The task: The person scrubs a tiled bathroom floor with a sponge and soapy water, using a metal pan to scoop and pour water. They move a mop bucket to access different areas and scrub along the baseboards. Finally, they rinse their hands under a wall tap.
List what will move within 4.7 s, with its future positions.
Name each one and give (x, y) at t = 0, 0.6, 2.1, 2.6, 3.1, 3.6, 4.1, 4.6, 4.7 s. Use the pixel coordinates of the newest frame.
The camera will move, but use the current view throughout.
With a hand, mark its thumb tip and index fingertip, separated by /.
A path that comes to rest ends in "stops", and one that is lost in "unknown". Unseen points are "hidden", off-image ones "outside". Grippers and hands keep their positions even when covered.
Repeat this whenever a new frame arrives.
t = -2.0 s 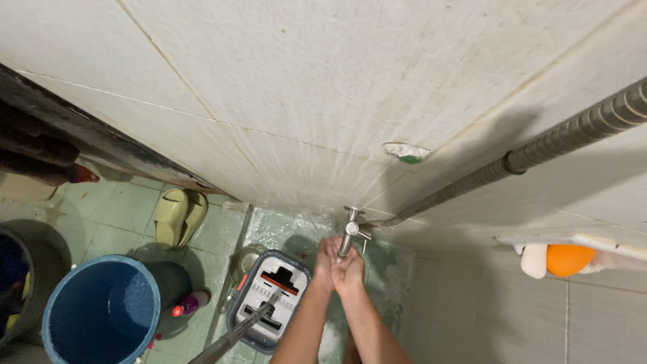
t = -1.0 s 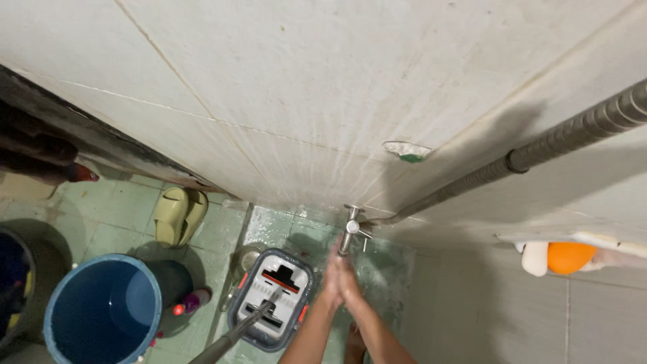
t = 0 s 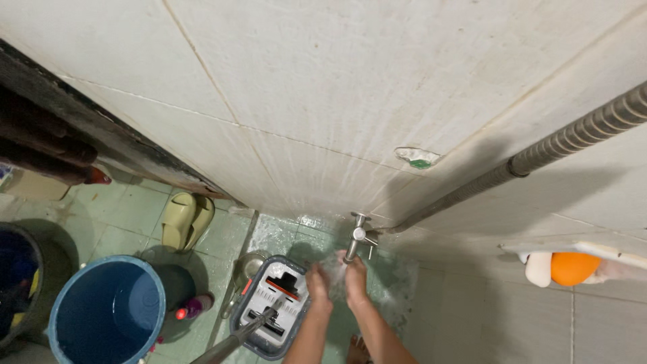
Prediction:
left hand: (317, 260)/(323, 262) (322, 250)/(335, 248) (315, 252)/(327, 243) (326, 270)/(336, 273) (331, 261)/(343, 266) (358, 266)/(369, 267) (354, 262)/(367, 259) (351, 269)/(359, 279) (344, 285)/(355, 291)
right hand: (346, 256)/(339, 253) (347, 253)/(334, 248) (354, 254)/(342, 249) (339, 280)/(334, 281) (347, 261)/(341, 259) (377, 279)/(371, 262) (375, 274)/(367, 267) (362, 277)/(355, 276) (357, 293)/(347, 293)

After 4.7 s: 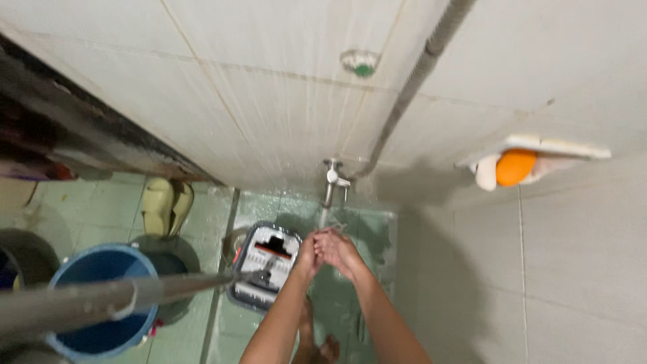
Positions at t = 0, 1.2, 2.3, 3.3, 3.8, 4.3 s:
translucent grey water dipper: (237, 243) (237, 243) (237, 243) (237, 243) (237, 243) (224, 317)
metal tap handle: (336, 178) (336, 178) (351, 194) hidden hidden hidden
left hand: (317, 229)/(327, 232) (178, 354)/(182, 346) (184, 362)/(195, 352) (213, 355)/(220, 346) (185, 357)/(194, 348) (205, 358)/(208, 349)
right hand: (329, 233)/(320, 235) (291, 287)/(290, 283) (347, 213)/(351, 198) (228, 303)/(231, 305) (234, 256)/(234, 259) (259, 341)/(262, 331)

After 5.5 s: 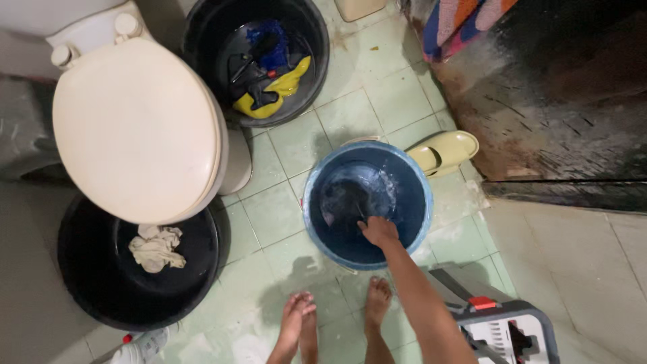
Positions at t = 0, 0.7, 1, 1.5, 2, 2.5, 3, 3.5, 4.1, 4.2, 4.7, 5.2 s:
translucent grey water dipper: (347, 203) (463, 239) (533, 273) (557, 312) (566, 312) (394, 230) (353, 197) (436, 196) (510, 252) (510, 257) (476, 225) (353, 175)
left hand: (306, 296)/(309, 292) (346, 290)/(351, 285) (356, 290)/(360, 287) (362, 298)/(365, 295) (377, 291)/(374, 271) (344, 303)/(333, 268) (332, 306)/(318, 273) (352, 317)/(340, 294) (354, 331)/(356, 325) (355, 335)/(356, 329) (352, 328)/(348, 320) (320, 283)/(301, 266)
right hand: (359, 225)/(368, 228) (441, 292)/(436, 294) (495, 288)/(493, 290) (514, 338)/(517, 336) (511, 352)/(521, 337) (412, 280)/(411, 270) (374, 220)/(374, 216) (466, 247)/(460, 245) (515, 300)/(527, 296) (513, 308)/(526, 303) (487, 277)/(495, 268) (375, 189)/(376, 186)

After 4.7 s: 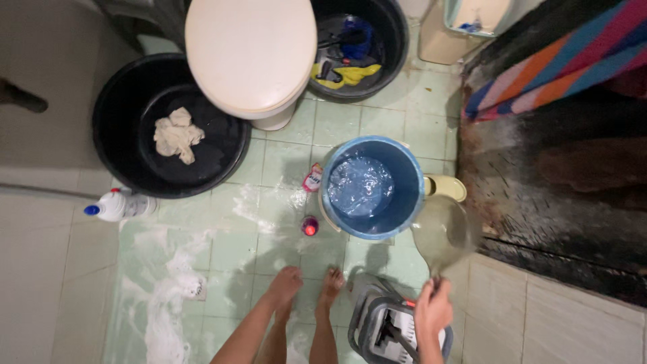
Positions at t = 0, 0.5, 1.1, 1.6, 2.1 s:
translucent grey water dipper: (443, 233) (368, 168) (347, 168) (347, 241) (415, 260)
purple bottle with red cap: (309, 225) (309, 225) (298, 200) (319, 216) (308, 220)
left hand: (303, 279)/(303, 272) (291, 237)/(284, 217) (293, 202)/(293, 191) (310, 223)/(314, 213) (305, 230)/(306, 219)
right hand: (429, 279)/(437, 277) (373, 187)/(375, 186) (349, 206)/(349, 210) (346, 284)/(350, 283) (424, 289)/(420, 299)

